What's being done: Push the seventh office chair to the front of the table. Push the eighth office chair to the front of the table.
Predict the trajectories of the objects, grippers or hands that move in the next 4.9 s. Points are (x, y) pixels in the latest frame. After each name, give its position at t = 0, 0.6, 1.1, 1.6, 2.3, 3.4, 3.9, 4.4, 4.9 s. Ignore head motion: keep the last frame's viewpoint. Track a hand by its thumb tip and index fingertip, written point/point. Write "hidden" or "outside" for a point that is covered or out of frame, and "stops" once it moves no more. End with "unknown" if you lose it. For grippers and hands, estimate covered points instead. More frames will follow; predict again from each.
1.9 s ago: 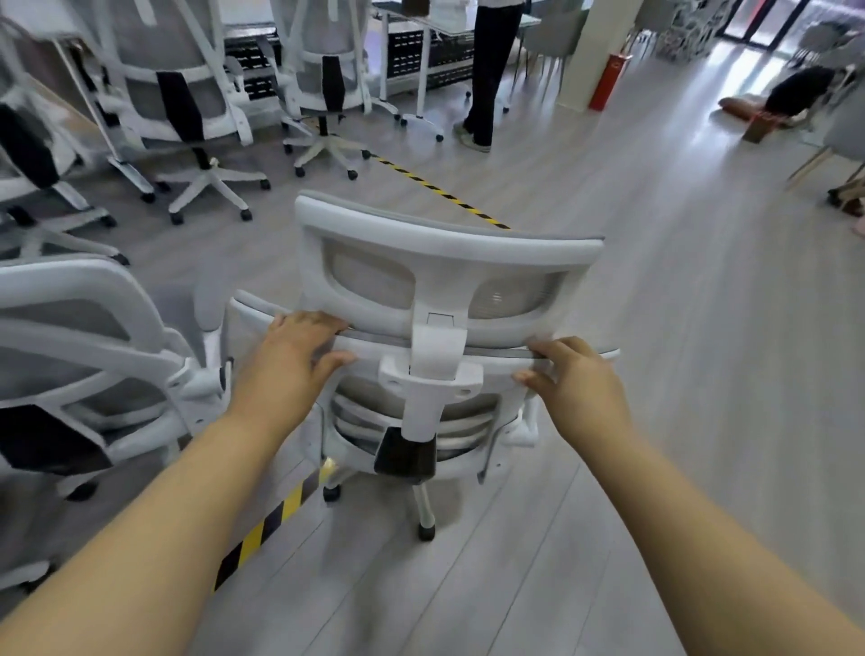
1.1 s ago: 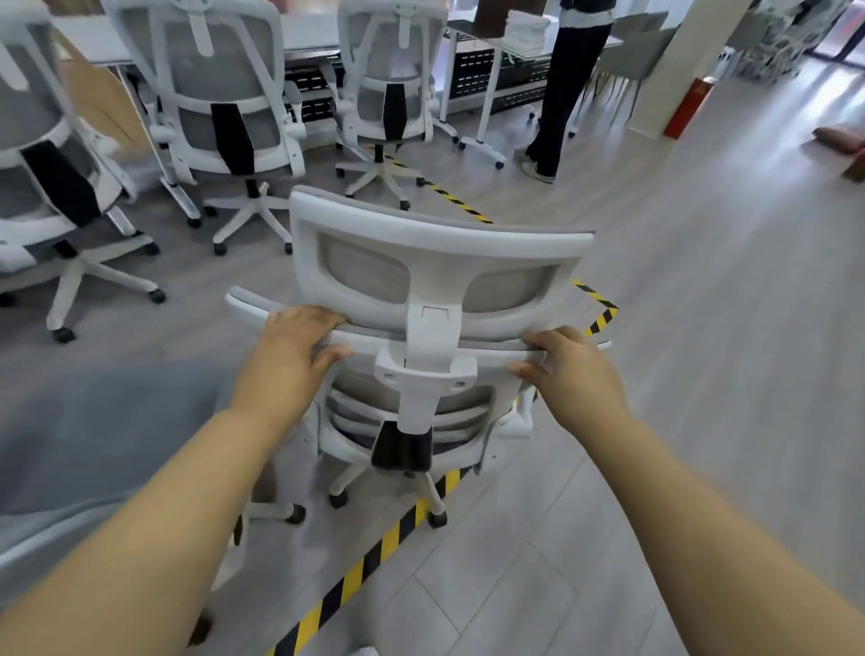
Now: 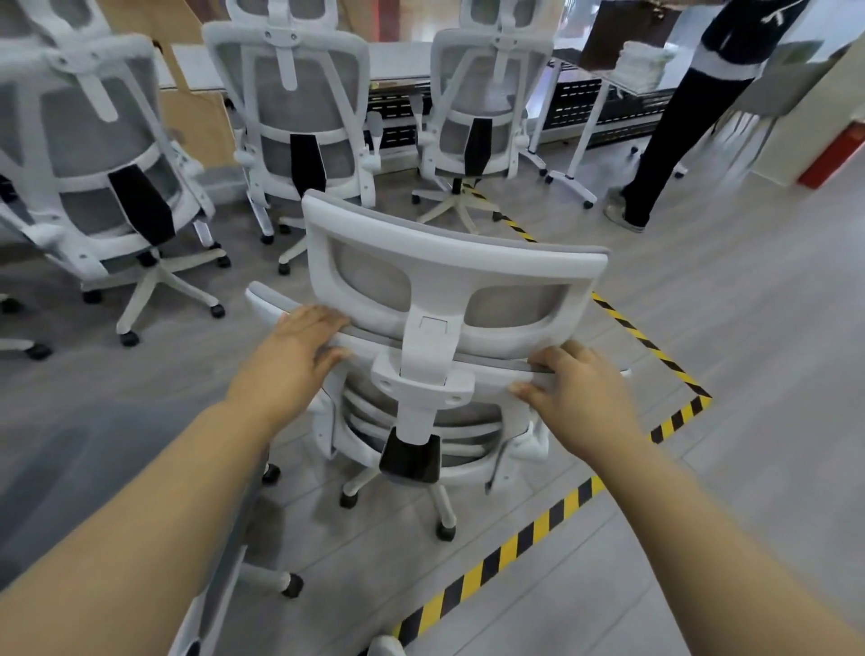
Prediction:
left hand: (347, 348)/(348, 314) (208, 488)/(194, 429) unknown
right hand: (510, 380)/(529, 360) (456, 466)/(464, 394) unknown

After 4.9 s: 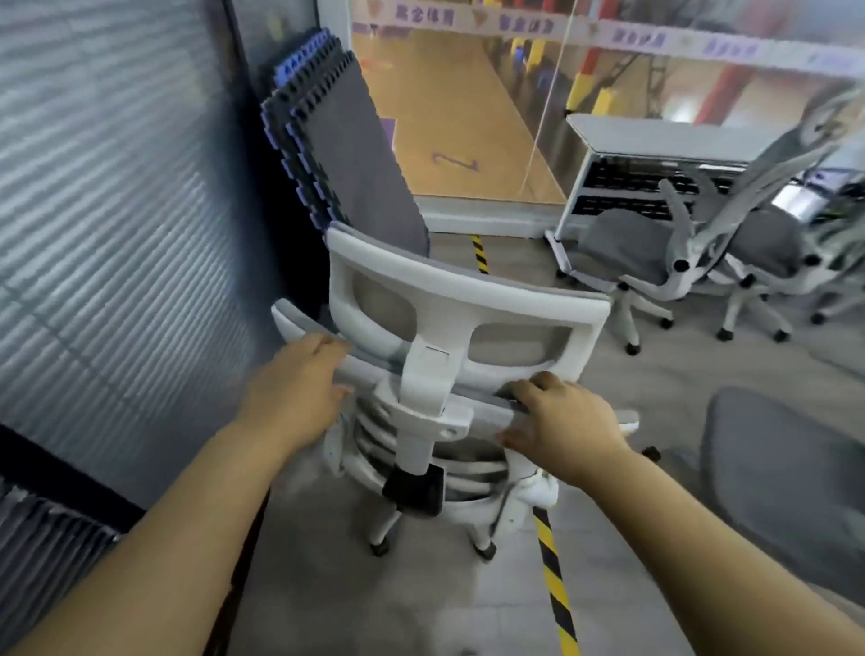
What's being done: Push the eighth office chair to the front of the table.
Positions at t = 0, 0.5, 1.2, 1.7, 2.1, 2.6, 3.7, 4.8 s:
white mesh office chair: (430, 413) (456, 432) (491, 563) outside outside outside outside outside
left hand: (352, 382)/(348, 334) (370, 406)/(371, 363) outside outside unknown
right hand: (494, 428)/(496, 382) (511, 454)/(538, 418) outside unknown

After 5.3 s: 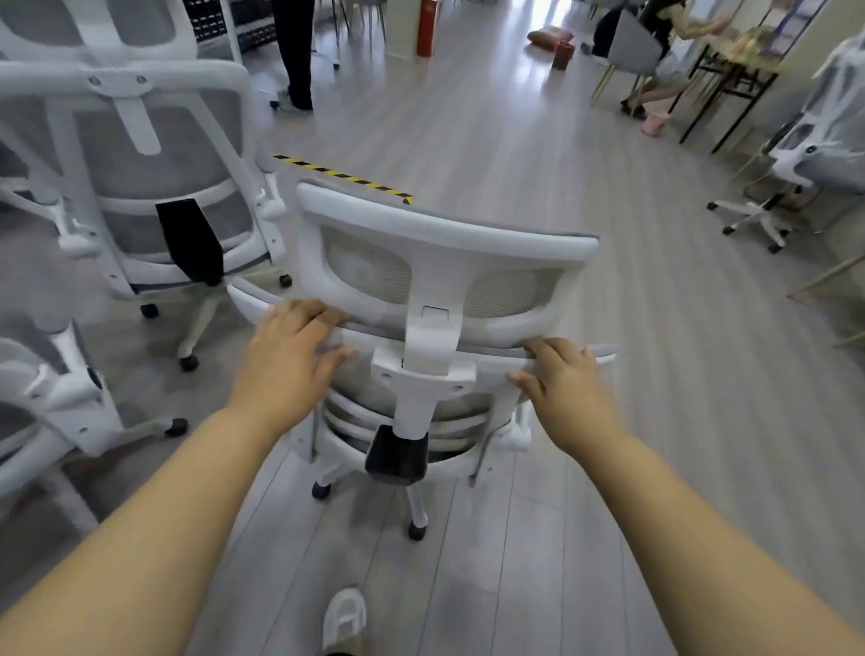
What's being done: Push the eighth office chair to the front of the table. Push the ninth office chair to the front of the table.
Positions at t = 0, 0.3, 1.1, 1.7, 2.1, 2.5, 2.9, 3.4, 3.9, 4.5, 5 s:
white mesh office chair: (416, 385) (447, 279) (463, 145) (425, 91) (378, 62) (347, 42) (332, 27) (322, 22) (330, 16) (272, 229) (272, 229)
left hand: (348, 344)/(339, 319) (400, 241)/(391, 229) (433, 114)/(421, 113) (399, 69)/(389, 70) (351, 43)/(341, 44) (321, 24)/(310, 28) (308, 12)/(298, 15) (297, 9)/(287, 14) (306, 12)/(294, 7) (387, 8)/(384, 13) outside
right hand: (510, 364)/(522, 353) (524, 260)/(528, 249) (508, 135)/(511, 131) (460, 78)/(458, 74) (406, 48)/(404, 44) (370, 28)/(368, 25) (351, 17)/(348, 15) (341, 9)/(338, 9) (355, 4)/(344, 1) (414, 9)/(405, 11) outside

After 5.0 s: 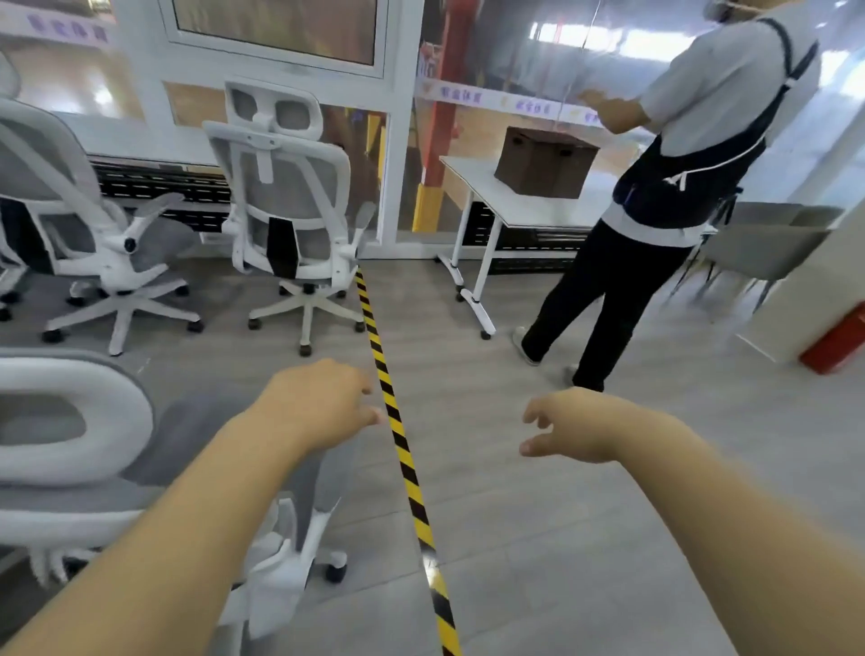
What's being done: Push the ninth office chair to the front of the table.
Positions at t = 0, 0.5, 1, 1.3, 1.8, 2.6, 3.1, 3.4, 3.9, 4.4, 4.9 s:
left hand: (389, 407)/(371, 389) (399, 310)/(379, 305) (382, 259)/(363, 261) (347, 224)/(331, 227) (324, 169)/(312, 174) (244, 134)/(244, 125) (235, 139)/(240, 129) (244, 142)/(245, 132) (261, 144)/(257, 140) (261, 150)/(260, 143) (259, 142)/(256, 143)
right hand: (515, 445)/(523, 415) (498, 313)/(493, 300) (458, 244)/(448, 238) (418, 216)/(410, 212) (375, 168)/(369, 166) (302, 136)/(300, 132) (308, 143)/(304, 140) (315, 145)/(312, 143) (332, 148)/(328, 144) stops

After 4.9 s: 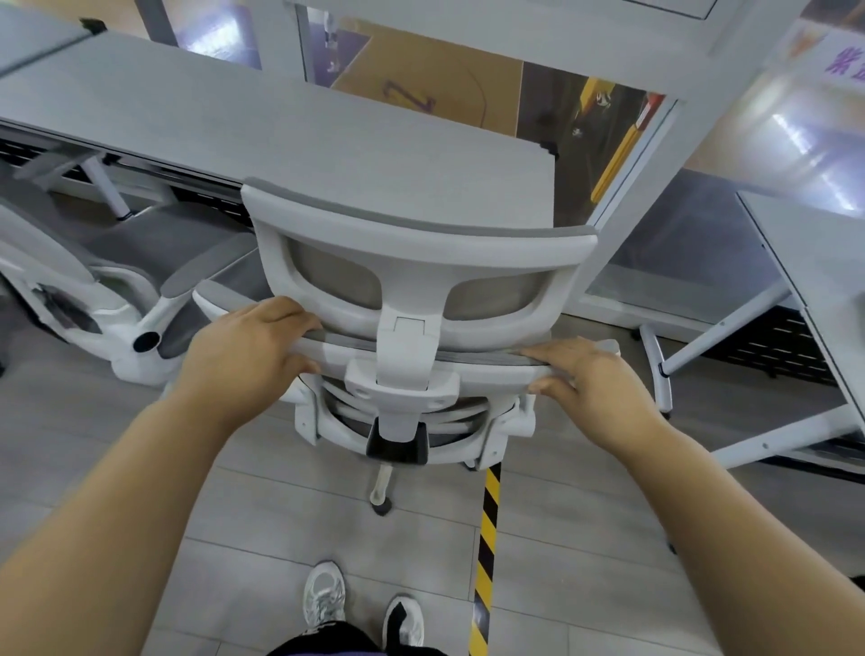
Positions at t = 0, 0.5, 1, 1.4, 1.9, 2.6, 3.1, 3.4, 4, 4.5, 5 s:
white mesh office chair: (403, 385) (418, 374) (402, 377) (402, 378) (299, 339) stops
white mesh office chair: (108, 284) (108, 284) (108, 284) (108, 284) (108, 284) (108, 284) (108, 284) outside outside outside (9, 264)
left hand: (311, 358)/(312, 336) (340, 333)/(341, 308) (327, 344)/(332, 316) (320, 341)/(328, 306) (245, 336)/(245, 311) outside outside outside outside outside outside
right hand: (531, 378)/(516, 347) (547, 360)/(532, 329) (534, 375)/(520, 346) (528, 375)/(517, 348) (464, 359)/(471, 314) outside/(21, 288) outside outside outside outside outside

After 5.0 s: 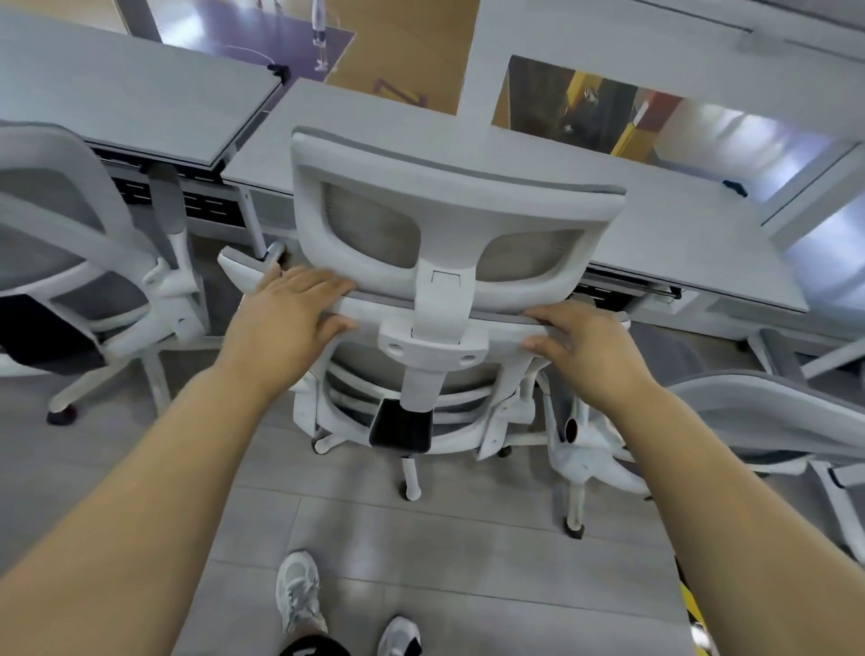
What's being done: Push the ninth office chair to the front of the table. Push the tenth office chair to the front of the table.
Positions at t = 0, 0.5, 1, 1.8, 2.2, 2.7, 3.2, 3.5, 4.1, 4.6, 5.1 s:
white mesh office chair: (422, 363) (417, 376) (406, 371) (397, 364) (120, 301) stops
white mesh office chair: (68, 271) (68, 271) (68, 271) (68, 271) (68, 271) (68, 271) (68, 271) outside outside outside outside
left hand: (354, 317)/(345, 285) (328, 340)/(326, 308) (304, 331)/(306, 296) (286, 334)/(291, 299) (75, 362)/(80, 328) outside outside outside outside outside outside
right hand: (525, 334)/(521, 307) (516, 361)/(514, 332) (492, 348)/(495, 318) (478, 354)/(491, 326) (260, 342)/(269, 277) outside outside outside outside outside outside

